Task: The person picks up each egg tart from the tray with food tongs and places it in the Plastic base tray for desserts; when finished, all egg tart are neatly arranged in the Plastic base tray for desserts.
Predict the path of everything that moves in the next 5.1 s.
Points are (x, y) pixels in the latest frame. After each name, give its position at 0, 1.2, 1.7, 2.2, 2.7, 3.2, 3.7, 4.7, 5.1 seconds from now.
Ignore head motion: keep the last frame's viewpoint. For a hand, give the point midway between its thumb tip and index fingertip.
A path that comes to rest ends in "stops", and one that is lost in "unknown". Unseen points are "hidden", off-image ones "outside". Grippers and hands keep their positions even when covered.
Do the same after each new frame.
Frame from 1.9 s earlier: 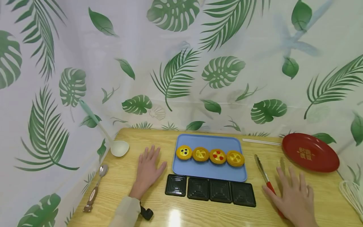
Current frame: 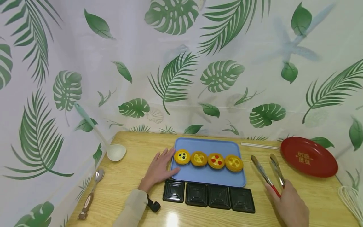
metal food tongs with red handles: (276, 183) (256, 182) (257, 182) (260, 181) (253, 180) (220, 190) (204, 196) (202, 195) (212, 190)
egg tart with yellow fruit wedges: (234, 163) (234, 163) (234, 163) (236, 161) (227, 161) (194, 175) (176, 186) stops
right hand: (273, 178) (252, 179) (253, 177) (255, 174) (248, 176) (219, 184) (202, 190) (201, 191) (211, 184)

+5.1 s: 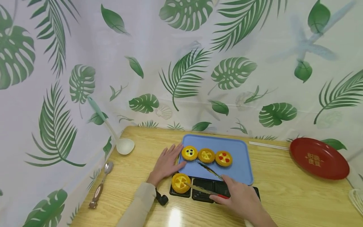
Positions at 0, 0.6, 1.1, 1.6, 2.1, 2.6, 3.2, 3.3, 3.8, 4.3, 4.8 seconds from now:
metal food tongs with red handles: (220, 187) (238, 176) (247, 174) (245, 173) (244, 173) (244, 173) (245, 173) (245, 173) (247, 173) (249, 177) (238, 193)
egg tart with red berries: (223, 158) (223, 158) (223, 158) (223, 158) (223, 158) (223, 158) (224, 158) (224, 158) (225, 158) (225, 160) (211, 179)
right hand: (218, 181) (236, 171) (245, 168) (245, 168) (244, 168) (243, 169) (243, 169) (243, 170) (244, 168) (246, 170) (236, 187)

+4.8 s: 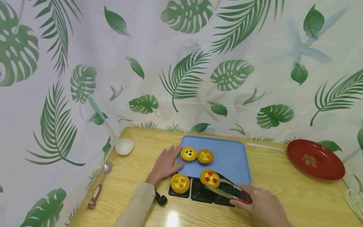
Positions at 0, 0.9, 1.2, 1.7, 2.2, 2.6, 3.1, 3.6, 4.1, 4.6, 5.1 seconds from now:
metal food tongs with red handles: (237, 193) (230, 200) (231, 198) (234, 185) (236, 175) (235, 170) (230, 169) (227, 167) (225, 167) (226, 167) (231, 169)
egg tart with red berries: (210, 179) (204, 188) stops
right hand: (235, 187) (228, 194) (229, 191) (233, 183) (235, 175) (234, 169) (230, 165) (228, 165) (225, 163) (227, 163) (230, 165)

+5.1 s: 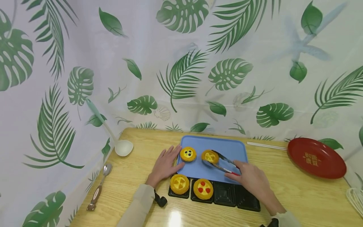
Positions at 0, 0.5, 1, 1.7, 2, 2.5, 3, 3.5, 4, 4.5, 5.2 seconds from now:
metal food tongs with red handles: (231, 168) (240, 175) (253, 189) (255, 208) (254, 208) (253, 203) (253, 181) (242, 166) (223, 162) (213, 158) (210, 159)
egg tart with yellow fruit pieces: (210, 157) (217, 163) (226, 173) (226, 191) stops
right hand: (230, 164) (238, 173) (248, 185) (250, 200) (249, 202) (250, 198) (249, 181) (239, 168) (221, 160) (213, 157) (211, 157)

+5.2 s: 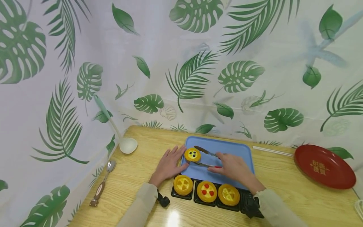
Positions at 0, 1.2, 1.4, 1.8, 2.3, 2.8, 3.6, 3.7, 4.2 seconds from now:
metal food tongs with red handles: (214, 161) (228, 159) (236, 163) (252, 176) (276, 204) (286, 223) (285, 222) (290, 217) hidden
egg tart with blueberries: (192, 155) (206, 150) (213, 152) (227, 161) (248, 182) (255, 199) (252, 202) stops
right hand: (215, 160) (226, 158) (234, 162) (250, 173) (270, 196) (279, 217) (279, 214) (281, 211) unknown

